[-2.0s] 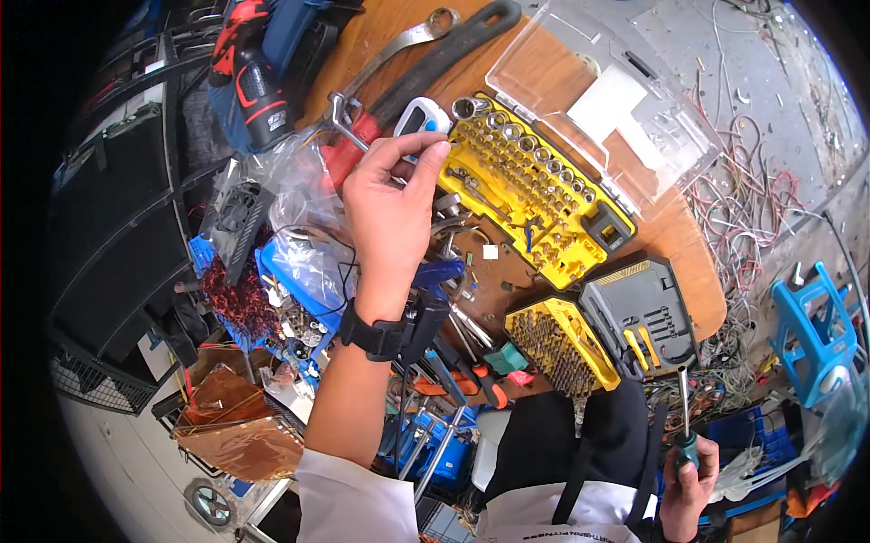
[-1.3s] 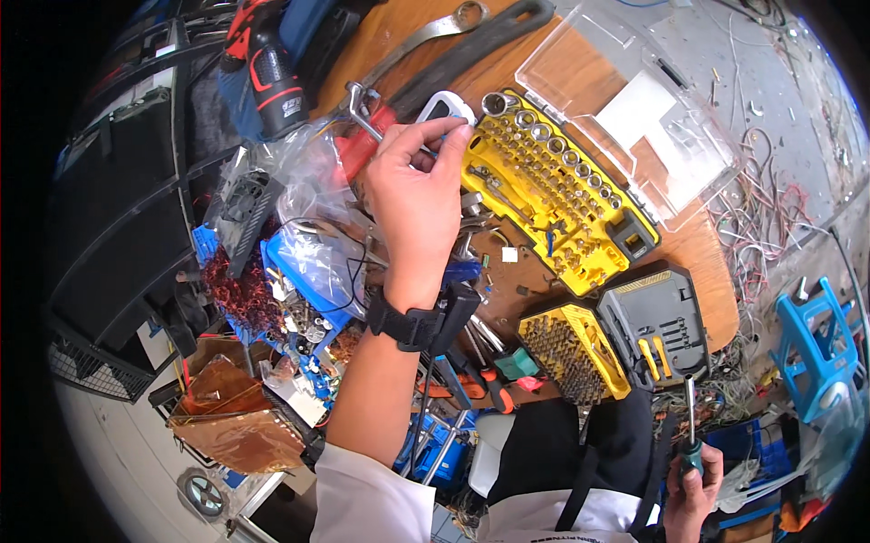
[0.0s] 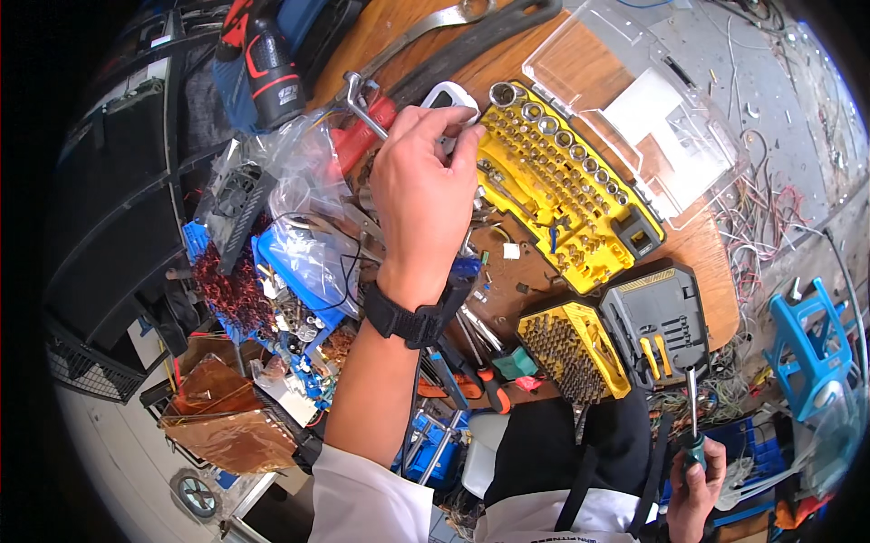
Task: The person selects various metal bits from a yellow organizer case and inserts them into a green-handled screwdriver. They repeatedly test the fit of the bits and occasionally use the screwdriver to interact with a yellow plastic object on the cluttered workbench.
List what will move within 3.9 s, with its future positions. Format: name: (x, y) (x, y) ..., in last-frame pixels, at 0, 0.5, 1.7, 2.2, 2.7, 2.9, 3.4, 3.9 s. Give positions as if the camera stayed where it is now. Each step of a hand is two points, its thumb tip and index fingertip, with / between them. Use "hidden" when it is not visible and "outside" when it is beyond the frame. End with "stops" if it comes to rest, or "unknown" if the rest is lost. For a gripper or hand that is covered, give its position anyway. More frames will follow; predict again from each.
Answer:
green-handled screwdriver: (695, 433) (690, 433) (660, 444) (643, 448) (629, 450) (627, 452) (639, 440) (638, 438)
left hand: (475, 133)/(468, 124) (477, 141)/(469, 125) (559, 253)/(545, 181) (594, 303)/(578, 232) (596, 313)/(581, 244) (593, 315)/(581, 248) (571, 334)/(572, 275) (551, 327)/(559, 293)
right hand: (695, 464)/(703, 439) (694, 463)/(701, 443) (658, 479)/(672, 455) (639, 482)/(655, 459) (625, 484)/(640, 461) (624, 485)/(638, 462) (638, 474)/(648, 452) (638, 471)/(648, 448)

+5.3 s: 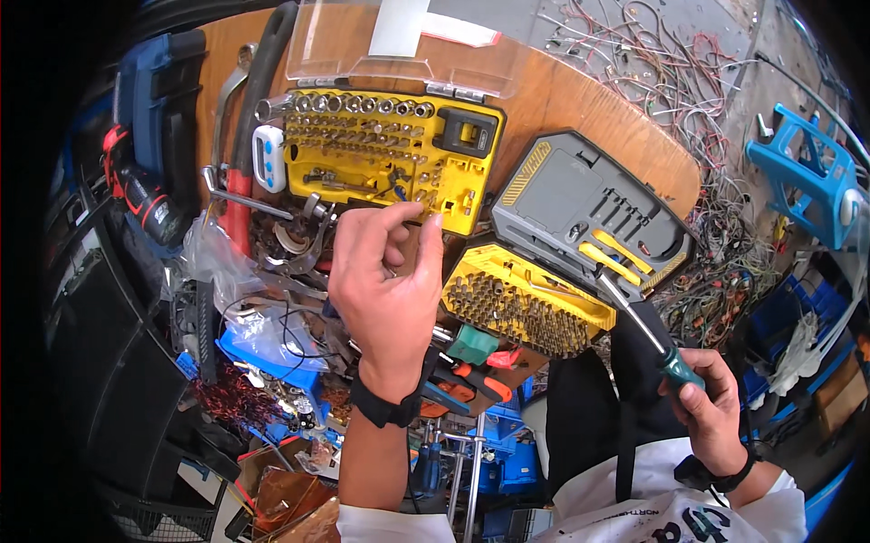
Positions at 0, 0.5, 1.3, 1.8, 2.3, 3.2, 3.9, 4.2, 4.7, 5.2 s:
green-handled screwdriver: (663, 352) (668, 348) (678, 342) (684, 338) (674, 441) outside outside outside outside outside
small silver screwdriver bit: hidden hidden (439, 166) (441, 165) (428, 173) hidden hidden outside outside outside
left hand: (424, 222)/(414, 208) (427, 211)/(418, 198) (432, 183)/(429, 168) (432, 183)/(429, 175) (422, 190)/(410, 184) unknown

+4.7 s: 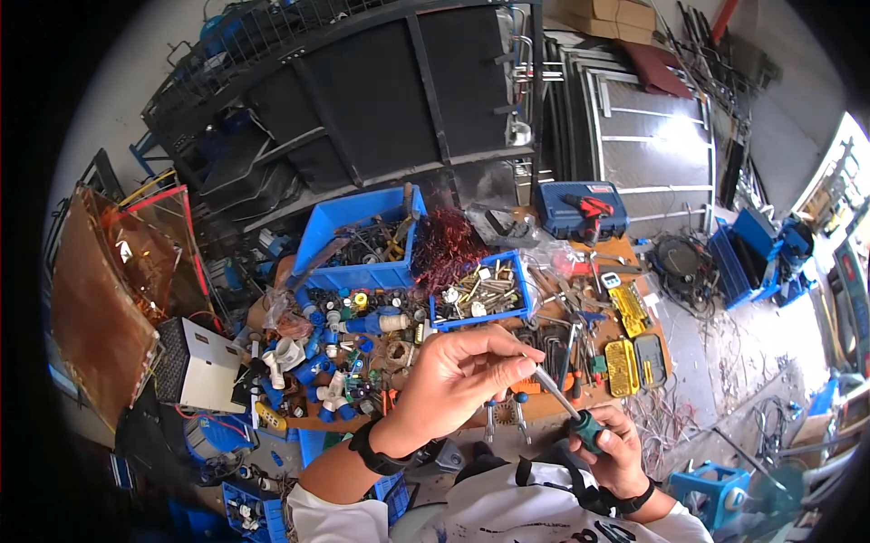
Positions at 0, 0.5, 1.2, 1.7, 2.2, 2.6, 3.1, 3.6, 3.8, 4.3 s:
green-handled screwdriver: (574, 413) (582, 420) (562, 397) (469, 355) (416, 352) (404, 367) (353, 399) (334, 423) (330, 429) (306, 440)
yellow plastic pendant controller: (269, 417) (269, 417) (269, 417) (271, 414) (270, 421) (269, 420) (245, 362) (268, 355) (266, 356) (260, 361)
small silver screwdriver bit: (533, 364) (533, 373) hidden hidden hidden hidden (327, 370) (283, 391) (278, 390) (255, 396)
left hand: (528, 366)/(540, 356) (529, 373)/(543, 360) (348, 360)/(358, 345) (281, 416)/(276, 423) (275, 417)/(270, 422) (266, 418)/(273, 417) (228, 371)/(262, 355) (241, 369)/(304, 352) (239, 374)/(301, 352) (234, 385)/(293, 354)
right hand: (602, 438)/(587, 417) (611, 444)/(600, 419) (579, 426)/(573, 406) (472, 391)/(469, 356) (411, 380)/(419, 355) (395, 391)/(406, 381) (350, 422)/(371, 400) (350, 458)/(352, 431) (345, 466)/(348, 438) (322, 477)/(320, 446)

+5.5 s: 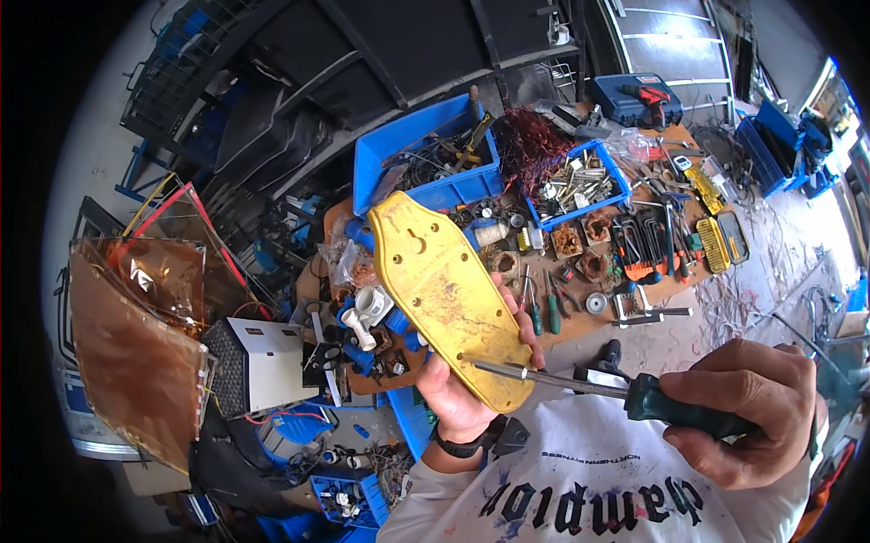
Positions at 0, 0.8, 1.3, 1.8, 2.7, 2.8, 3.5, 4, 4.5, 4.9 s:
green-handled screwdriver: (620, 394) (606, 396) (604, 373) (645, 316) (637, 279) (631, 285) (646, 325) (746, 306) (751, 276) (759, 239)
yellow plastic pendant controller: (450, 301) (441, 305) (445, 306) (403, 332) (373, 389) (374, 390) (365, 385) (365, 385) (365, 385) hidden
small silver screwdriver bit: (469, 361) (457, 365) (458, 357) hidden hidden hidden (581, 296) (720, 264) (738, 212) (716, 171)
left hand: (423, 359)/(491, 273) (415, 363)/(481, 277) (408, 353)/(473, 284) (393, 345)/(407, 332) (378, 379)/(374, 394) (371, 384)/(370, 397) (490, 291)/(508, 268) (742, 257)/(739, 249) (740, 209)/(736, 214) (717, 165)/(713, 170)
right hand: (673, 434)/(682, 383) (661, 436)/(665, 384) (657, 405)/(657, 364) (661, 330)/(649, 302) (652, 311)/(636, 289) (639, 308)/(633, 290) (681, 342)/(668, 324) (769, 319)/(757, 305) (770, 294)/(761, 280) (774, 255)/(765, 248)

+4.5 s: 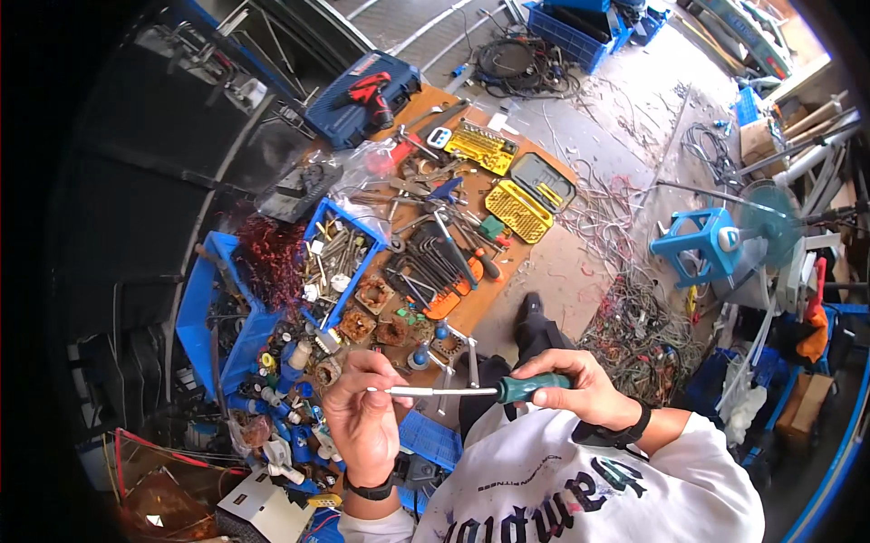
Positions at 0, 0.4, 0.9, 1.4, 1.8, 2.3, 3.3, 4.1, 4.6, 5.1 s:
green-handled screwdriver: (487, 391) (533, 249) (575, 233) (577, 236) (581, 234) (585, 230) stops
small silver screwdriver bit: (379, 390) (398, 227) (470, 176) (480, 164) (489, 161) (488, 156) (490, 158) (492, 166) stops
left hand: (374, 394)/(384, 381) (390, 224)/(395, 226) (466, 173)/(463, 175) (477, 161)/(473, 163) (486, 159)/(482, 160) (486, 156)/(482, 156) (488, 159)/(485, 158) (490, 169)/(488, 167) stops
right hand: (533, 399)/(516, 375) (570, 256)/(554, 248) (597, 234)/(589, 235) (596, 234)/(591, 237) (599, 230)/(595, 235) (600, 222)/(597, 234) stops

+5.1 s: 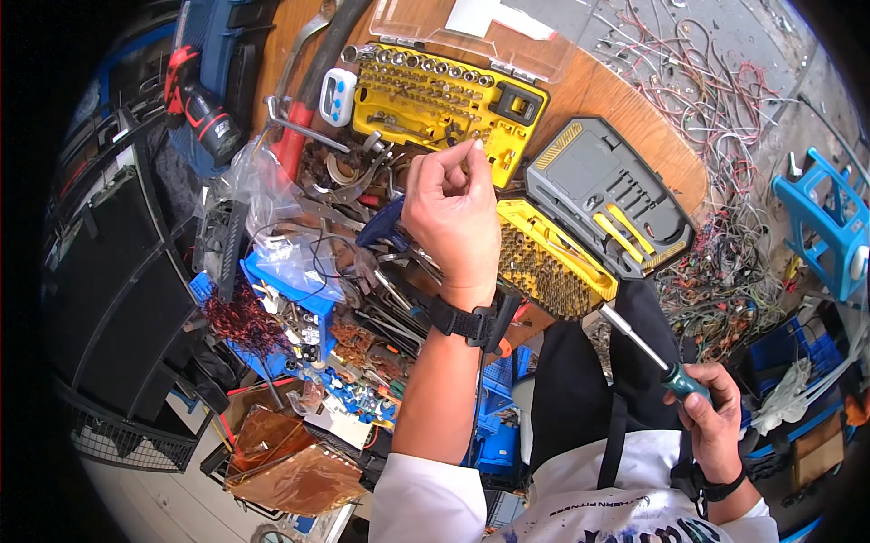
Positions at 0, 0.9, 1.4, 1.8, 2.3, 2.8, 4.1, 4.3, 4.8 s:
green-handled screwdriver: (666, 367) (667, 369) (664, 367) (667, 365) (665, 367) (648, 366) (613, 379) (621, 376) (650, 367)
left hand: (474, 150)/(467, 150) (478, 154)/(472, 154) (474, 152)/(467, 149) (478, 151)/(471, 154) (478, 154)/(464, 151) (509, 306)/(495, 292) (542, 335)/(534, 324) (533, 321)/(528, 316) (524, 301)/(521, 298)

